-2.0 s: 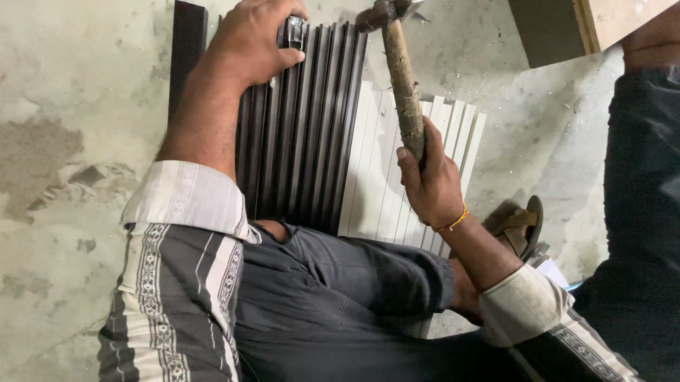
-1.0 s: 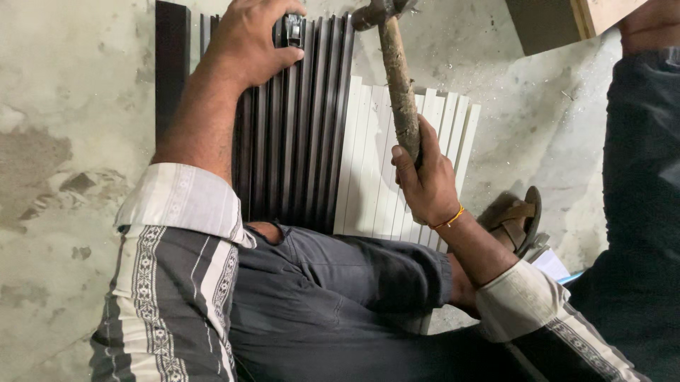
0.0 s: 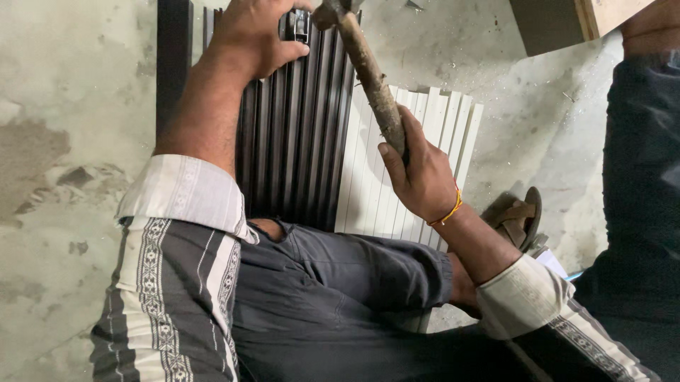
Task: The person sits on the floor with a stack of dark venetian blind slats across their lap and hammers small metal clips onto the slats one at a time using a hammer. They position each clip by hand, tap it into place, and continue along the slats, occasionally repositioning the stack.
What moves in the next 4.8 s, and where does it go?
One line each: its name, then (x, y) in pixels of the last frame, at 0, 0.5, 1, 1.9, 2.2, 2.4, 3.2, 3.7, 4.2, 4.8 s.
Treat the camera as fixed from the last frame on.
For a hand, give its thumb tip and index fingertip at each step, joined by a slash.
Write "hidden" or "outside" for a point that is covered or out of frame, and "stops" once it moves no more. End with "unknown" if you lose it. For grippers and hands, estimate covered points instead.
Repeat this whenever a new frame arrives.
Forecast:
wooden-handled hammer: (375, 85) (355, 82) (409, 76) (414, 77) (410, 80) (408, 79) (406, 83) (404, 83) (397, 83) (370, 85)
small metal clip: (301, 25) (300, 30) (300, 23) (316, 27) (312, 26) (311, 26) (314, 27) (315, 27) (316, 26) (317, 33)
left hand: (306, 50)/(305, 11) (307, 48)/(303, 4) (306, 46)/(300, 5) (319, 47)/(321, 6) (316, 46)/(317, 4) (315, 47)/(313, 7) (318, 49)/(319, 7) (320, 49)/(320, 8) (319, 50)/(318, 8) (323, 48)/(319, 13)
right hand: (383, 147)/(402, 105) (375, 141)/(394, 96) (402, 145)/(427, 106) (405, 145)/(432, 105) (402, 145)/(429, 107) (402, 146)/(426, 109) (400, 150)/(424, 110) (399, 150)/(423, 110) (396, 151)/(420, 111) (383, 146)/(403, 102)

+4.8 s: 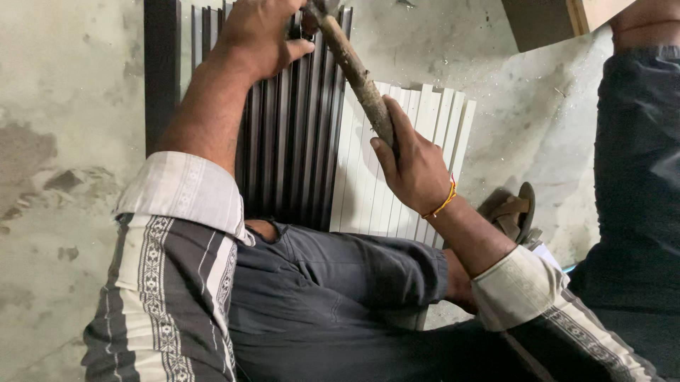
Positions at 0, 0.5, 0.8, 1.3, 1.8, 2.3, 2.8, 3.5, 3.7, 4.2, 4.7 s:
wooden-handled hammer: (361, 82) (382, 76) (411, 75) (424, 72) (418, 74) (413, 76) (398, 74) (395, 70) (421, 66) (442, 67) (443, 66)
small metal clip: (307, 30) (306, 23) (304, 17) (317, 22) (320, 21) (319, 23) (320, 22) (319, 22) (320, 24) outside (330, 20)
left hand: (313, 45)/(308, 10) (312, 42)/(313, 2) (312, 42)/outside (320, 43)/outside (317, 43)/outside (316, 43)/outside (321, 45)/outside (318, 43)/outside (320, 40)/outside (333, 24)/outside (326, 41)/outside
right hand: (376, 143)/(395, 99) (387, 142)/(409, 99) (402, 140)/(431, 101) (412, 134)/(440, 95) (406, 138)/(435, 100) (404, 140)/(433, 103) (397, 143)/(423, 99) (397, 137)/(422, 92) (411, 135)/(440, 93) (427, 131)/(457, 90) (428, 130)/(456, 92)

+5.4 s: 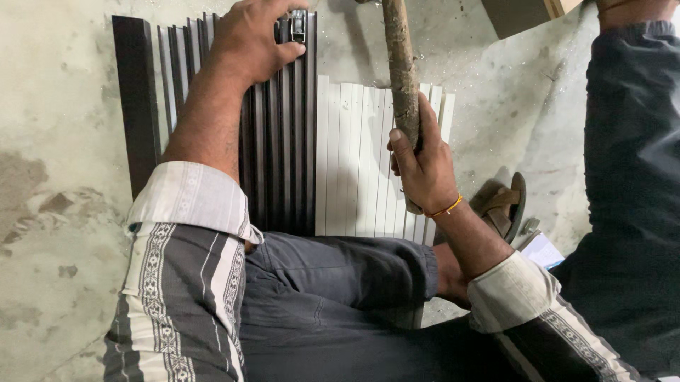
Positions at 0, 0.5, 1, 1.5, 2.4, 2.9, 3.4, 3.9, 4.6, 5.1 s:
wooden-handled hammer: (403, 68) (371, 76) (350, 75) (403, 68) (414, 65) (410, 66) (406, 68) (373, 77) (369, 71) (475, 90)
small metal clip: (297, 27) (298, 26) (298, 31) (296, 23) (312, 19) (308, 19) (308, 23) (308, 26) (308, 26) (308, 20)
left hand: (301, 49)/(300, 6) (301, 50)/(296, 6) (300, 48)/(296, 5) (301, 46)/(299, 5) (319, 40)/outside (314, 38)/outside (311, 45)/(302, 4) (312, 46)/(305, 5) (316, 42)/(311, 1) (315, 36)/(323, 4)
right hand: (395, 133)/(422, 91) (378, 140)/(398, 92) (370, 137)/(387, 87) (397, 133)/(425, 89) (403, 129)/(433, 88) (400, 131)/(429, 91) (396, 134)/(425, 92) (382, 143)/(403, 94) (384, 132)/(404, 79) (483, 142)/(499, 95)

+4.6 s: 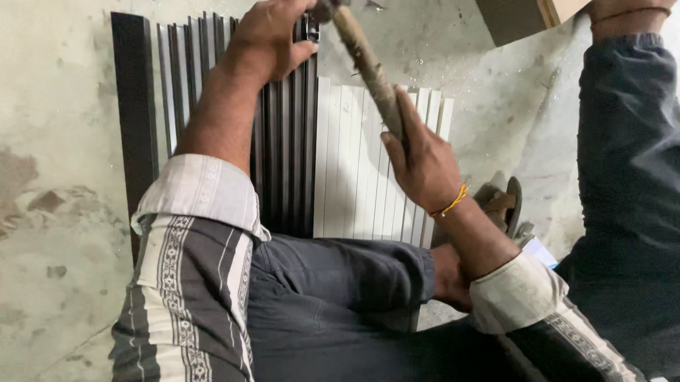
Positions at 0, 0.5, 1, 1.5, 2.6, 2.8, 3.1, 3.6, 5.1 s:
wooden-handled hammer: (372, 74) (473, 95) (479, 108) stops
small metal clip: (310, 29) (310, 22) (436, 124) (463, 153) (450, 167) stops
stack of dark slats: (261, 132) (261, 132) (261, 132) (261, 132) (261, 132) (261, 132) (250, 135) (251, 127) (164, 93)
single dark slat: (137, 125) (137, 125) (137, 125) (136, 79) (162, 96) hidden hidden hidden hidden
left hand: (318, 44)/(314, 4) (318, 39)/(326, 7) (435, 143)/(457, 64) (214, 99)/(168, 68) (255, 176)/(164, 113) (266, 161)/(165, 105) (231, 155)/(146, 135) (234, 159)/(147, 126) (148, 34)/(102, 21)
right hand: (386, 135)/(407, 83) (481, 147)/(497, 101) (467, 139)/(465, 111) (457, 163)/(468, 141) (452, 179)/(457, 152) (453, 177)/(449, 156) (327, 229)/(314, 208) (315, 213)/(315, 203) (206, 210)/(201, 195)

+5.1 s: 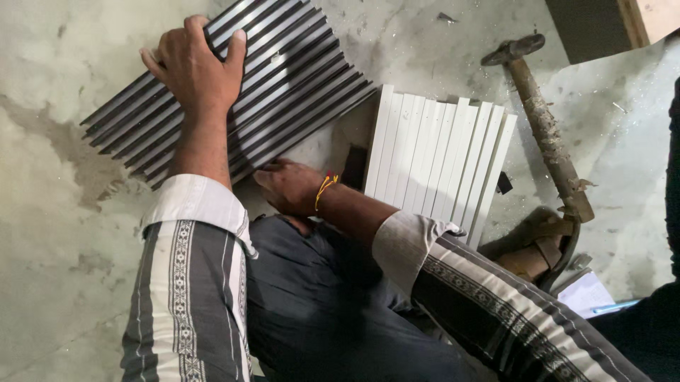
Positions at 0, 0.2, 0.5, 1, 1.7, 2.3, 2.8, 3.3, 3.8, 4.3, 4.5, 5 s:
wooden-handled hammer: (544, 124) (544, 124) (544, 124) (544, 124) (544, 124) (544, 124) (544, 124) (544, 124) (544, 124) (536, 128) (534, 131) (616, 68)
small metal clip: (504, 183) (504, 183) (504, 183) (504, 183) (504, 183) (504, 183) (504, 183) (499, 185) (498, 194) (555, 168) (529, 189) outside
stack of dark slats: (242, 90) (236, 92) (221, 102) (198, 113) (271, 111) (304, 126) (308, 143) (307, 143) (303, 134) stops
left hand: (237, 38)/(203, 26) (240, 41)/(184, 4) (280, 186)/(234, 112) (250, 185)/(234, 122) (184, 81)/(180, 84) (259, 98)/(225, 102) (268, 131)/(230, 129) (268, 147)/(227, 145) (139, 255)/(140, 256) (449, 358)/(448, 291) (502, 342)/(507, 282) (521, 340)/(524, 282)
right hand: (264, 197)/(261, 183) (274, 197)/(256, 191) (327, 22)/(319, 8) (241, 60)/(262, 29) (300, 181)/(336, 187) (322, 181)/(349, 176) (342, 197)/(361, 199) (505, 195)/(515, 169) (500, 206)/(503, 189) (540, 178)/(553, 165) (513, 200)/(513, 186) outside

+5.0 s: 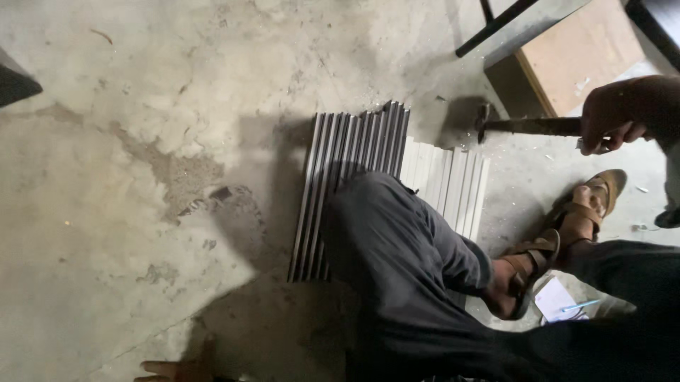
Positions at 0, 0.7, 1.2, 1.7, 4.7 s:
wooden-handled hammer: (547, 126) (549, 114) (589, 123) (610, 147) (408, 113)
small metal clip: (584, 144) hidden hidden hidden (554, 123)
stack of dark slats: (353, 159) (353, 159) (353, 159) (353, 159) (357, 175)
left hand: (520, 309)/(514, 272) (498, 295)/(495, 259) (492, 298)/(490, 266) (575, 172)/(559, 189) (338, 166)/(311, 165)
right hand: (597, 156)/(600, 148) (611, 161)/(615, 154) (649, 164)/(654, 151) outside (558, 145)/(574, 119)

